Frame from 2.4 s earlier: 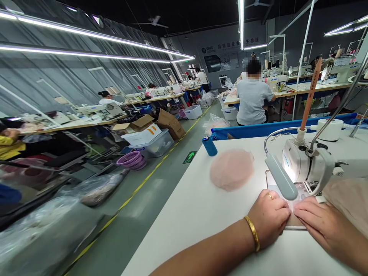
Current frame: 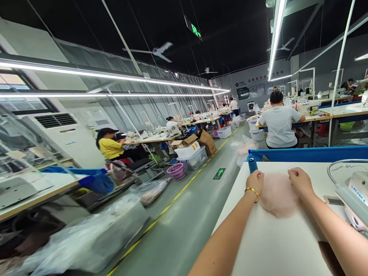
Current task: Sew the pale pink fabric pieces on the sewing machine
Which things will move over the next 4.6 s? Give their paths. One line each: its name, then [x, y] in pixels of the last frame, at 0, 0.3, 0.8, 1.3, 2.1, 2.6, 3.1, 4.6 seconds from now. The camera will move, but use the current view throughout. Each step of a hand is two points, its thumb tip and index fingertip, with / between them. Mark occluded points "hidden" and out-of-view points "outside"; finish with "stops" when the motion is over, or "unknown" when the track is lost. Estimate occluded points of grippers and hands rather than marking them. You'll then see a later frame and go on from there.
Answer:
left hand: [266, 173]/[264, 176] [265, 181]/[264, 183] [276, 202]/[273, 197] outside outside outside/[359, 271] outside outside/[363, 262]
right hand: [284, 171]/[287, 169] [289, 184]/[292, 178] outside outside outside outside unknown

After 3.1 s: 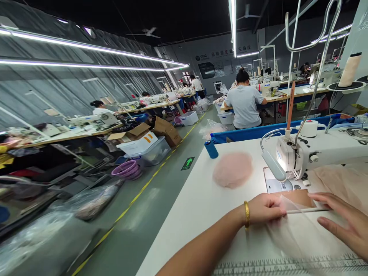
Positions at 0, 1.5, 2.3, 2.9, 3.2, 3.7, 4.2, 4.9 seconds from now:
pale pink sheer fabric piece: [299, 228] [292, 231] [290, 232] [290, 229] stops
left hand: [292, 216]/[283, 221] [288, 211]/[282, 205] [286, 210]/[283, 201] [289, 205]/[283, 204] [286, 204]/[285, 203] [286, 203]/[289, 202] [289, 206]/[287, 201] [286, 205]/[285, 207]

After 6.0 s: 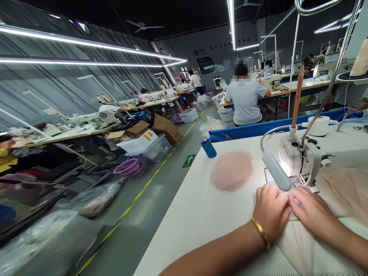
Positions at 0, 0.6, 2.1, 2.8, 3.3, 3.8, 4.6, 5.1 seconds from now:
pale pink sheer fabric piece: [296, 233] [295, 228] [294, 206] [297, 199] [295, 207] [291, 205] [293, 199] [291, 200]
left hand: [288, 208]/[286, 207] [288, 207]/[290, 205] [283, 211]/[289, 210] [292, 201]/[287, 209] [292, 220]/[289, 221] [288, 208]/[285, 209] [284, 210]/[286, 213] [283, 207]/[282, 209]
right hand: [290, 198]/[297, 209] [298, 202]/[290, 206] [305, 208]/[295, 208] [303, 193]/[306, 209] [302, 214]/[305, 224] [300, 211]/[295, 213] [299, 207]/[304, 219] [299, 215]/[295, 211]

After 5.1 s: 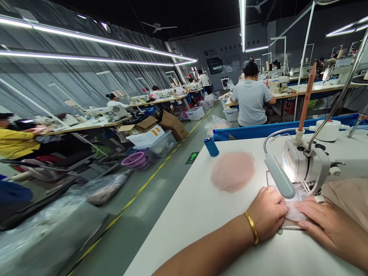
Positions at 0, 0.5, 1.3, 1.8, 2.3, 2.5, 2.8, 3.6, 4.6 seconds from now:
pale pink sheer fabric piece: [293, 207] [293, 209] [293, 204] [293, 205] [291, 204] [291, 202] [288, 198] [292, 215] [295, 215]
left hand: [284, 214]/[283, 216] [283, 218]/[283, 221] [285, 215]/[285, 219] [284, 217]/[285, 221] [284, 207]/[282, 211] [283, 203]/[282, 208] [288, 205]/[285, 195] [289, 225]/[287, 220] [291, 224]/[290, 222]
right hand: [301, 224]/[297, 219] [300, 225]/[297, 221] [301, 221]/[295, 221] [301, 220]/[295, 222] [302, 212]/[292, 207] [301, 210]/[292, 202] [301, 209]/[291, 198] [305, 219]/[294, 220] [307, 217]/[293, 215]

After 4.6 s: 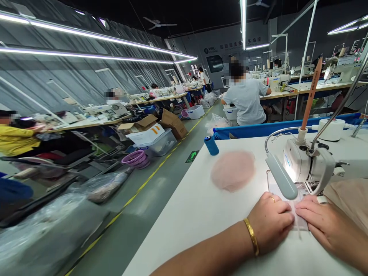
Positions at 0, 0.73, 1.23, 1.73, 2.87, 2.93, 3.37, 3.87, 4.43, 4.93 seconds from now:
pale pink sheer fabric piece: [296, 215] [293, 211] [292, 204] [292, 206] [291, 197] [290, 195] [276, 214] [279, 237] [290, 239] [295, 243]
left hand: [291, 224]/[291, 222] [288, 223]/[288, 226] [286, 202]/[286, 205] [289, 215]/[289, 216] [285, 204]/[286, 198] [284, 204]/[285, 194] [284, 235]/[274, 230] [275, 210]/[271, 208] [284, 211]/[283, 217] [285, 215]/[289, 209]
right hand: [308, 217]/[294, 215] [310, 221]/[295, 221] [301, 209]/[291, 200] [301, 213]/[295, 218] unknown

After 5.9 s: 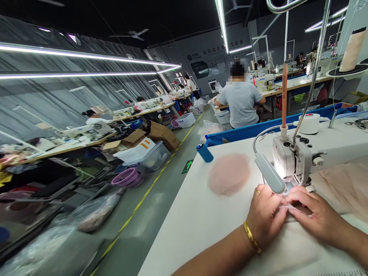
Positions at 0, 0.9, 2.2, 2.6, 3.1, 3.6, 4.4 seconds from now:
pale pink sheer fabric piece: [292, 236] [326, 265] [299, 230] [300, 232] [300, 233] [298, 230] [298, 227]
left hand: [283, 206]/[285, 208] [325, 264]/[315, 264] [289, 207]/[288, 205] [292, 207]/[289, 209] [294, 206]/[289, 208] [286, 202]/[288, 207] [287, 204]/[289, 207]

